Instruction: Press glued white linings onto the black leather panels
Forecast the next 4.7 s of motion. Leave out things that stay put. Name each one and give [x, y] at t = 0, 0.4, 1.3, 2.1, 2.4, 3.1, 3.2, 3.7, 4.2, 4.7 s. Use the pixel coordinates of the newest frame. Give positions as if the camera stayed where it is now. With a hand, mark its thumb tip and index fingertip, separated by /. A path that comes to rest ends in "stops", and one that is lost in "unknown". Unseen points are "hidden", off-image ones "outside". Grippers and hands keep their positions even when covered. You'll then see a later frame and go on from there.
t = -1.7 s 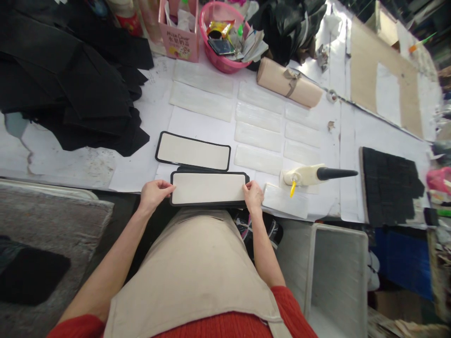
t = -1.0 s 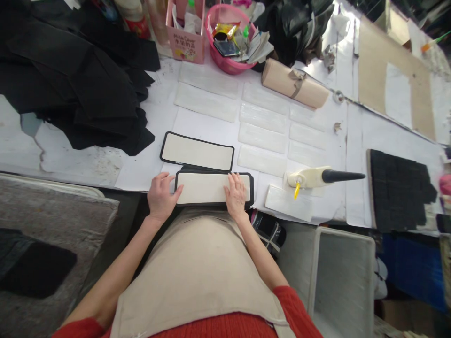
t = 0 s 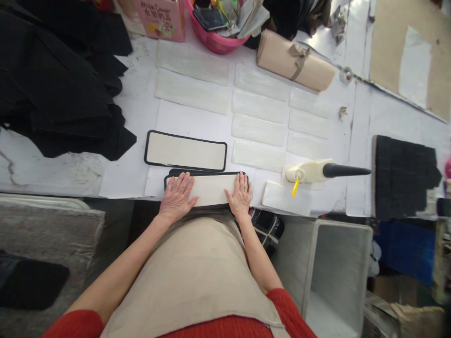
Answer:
black leather panel with white lining: [208, 191] [208, 190] [205, 191] [205, 193] [205, 194] [192, 170] [186, 159] [186, 153] stops
left hand: [196, 196]/[194, 177] [196, 196]/[194, 177] [192, 200]/[192, 182] [165, 198]/[164, 197] [168, 199]/[164, 198] [147, 171]/[142, 170] [142, 156]/[136, 156] [147, 150]/[142, 148] [209, 149]/[205, 157] [209, 148]/[205, 155]

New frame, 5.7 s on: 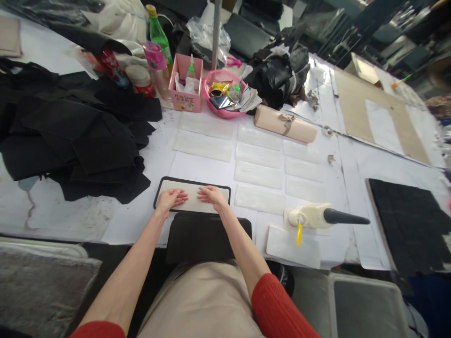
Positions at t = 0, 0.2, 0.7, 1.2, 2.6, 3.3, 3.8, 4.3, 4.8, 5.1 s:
white lining strip: [203, 146] [203, 146] [203, 146] [201, 146] [223, 227] [219, 226] [215, 241] [209, 238] stops
left hand: [183, 188]/[184, 192] [183, 189]/[184, 192] [182, 188]/[184, 191] [182, 189]/[184, 192] [180, 221]/[176, 216] [169, 239]/[166, 235] [172, 248]/[169, 248] [171, 245]/[168, 245] [172, 242]/[168, 243] [173, 240]/[168, 243]
right hand: [201, 186]/[199, 189] [224, 166]/[222, 166] [233, 154]/[233, 155] [230, 153]/[229, 154] [280, 261]/[280, 262] [271, 250]/[273, 242] [264, 249]/[265, 246] [248, 235]/[248, 237] stops

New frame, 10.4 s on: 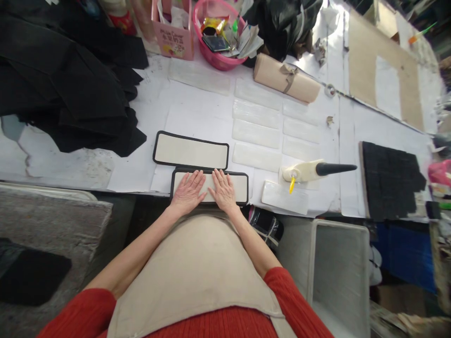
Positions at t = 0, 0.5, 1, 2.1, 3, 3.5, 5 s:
white lining strip: [209, 187] [211, 187] [211, 187] [209, 188] [197, 177] [191, 152] [188, 148]
black leather panel: [209, 188] [209, 188] [209, 188] [210, 188] [197, 177] [191, 152] [187, 147]
left hand: [204, 192]/[206, 174] [197, 193]/[198, 174] [197, 193]/[198, 174] [179, 191]/[174, 177] [161, 172]/[157, 171] [158, 145]/[153, 143] [198, 150]/[201, 137]
right hand: [210, 187]/[213, 172] [229, 187]/[236, 173] [230, 187]/[236, 174] [242, 192]/[249, 185] [237, 179]/[237, 178] [225, 154]/[225, 154] [210, 153]/[208, 152]

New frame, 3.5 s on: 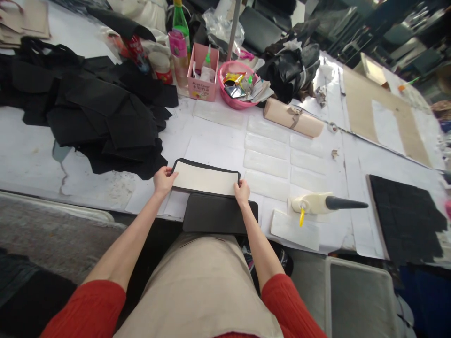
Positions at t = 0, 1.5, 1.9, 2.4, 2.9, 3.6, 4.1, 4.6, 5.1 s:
white lining strip: [219, 115] [219, 115] [219, 115] [220, 114] [220, 115] [236, 116] [247, 171] [235, 203] [235, 199]
left hand: [178, 172]/[173, 170] [212, 177]/[215, 165] [221, 182]/[225, 167] [219, 181]/[225, 167] [219, 181]/[224, 167] [220, 181]/[223, 168] [215, 178]/[210, 171] [199, 185]/[194, 180] [193, 199]/[186, 193]
right hand: [236, 182]/[236, 182] [222, 181]/[221, 179] [238, 158]/[236, 158] [246, 122]/[244, 124] [246, 122]/[245, 122] [249, 115]/[250, 122] [283, 183]/[283, 191] [287, 226]/[292, 224] [287, 221]/[290, 214]

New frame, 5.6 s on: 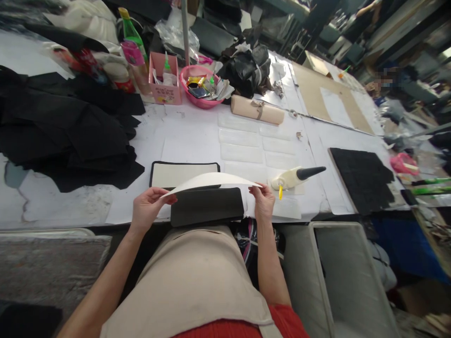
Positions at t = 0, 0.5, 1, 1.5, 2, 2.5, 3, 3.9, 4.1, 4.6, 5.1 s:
white lining strip: [214, 180] [209, 204] [207, 205] stops
left hand: [173, 194]/[168, 193] [175, 207]/[170, 211] [176, 207]/[170, 211] [177, 205]/[171, 209] [176, 205]/[171, 209] stops
right hand: [253, 184]/[255, 184] [246, 196]/[246, 199] [241, 199]/[240, 202] [240, 199]/[239, 201] [239, 199]/[239, 202] [239, 199]/[239, 201] [239, 199]/[239, 201] [239, 199]/[238, 202] [239, 200]/[238, 202] [238, 200]/[238, 202] [241, 197]/[243, 200]

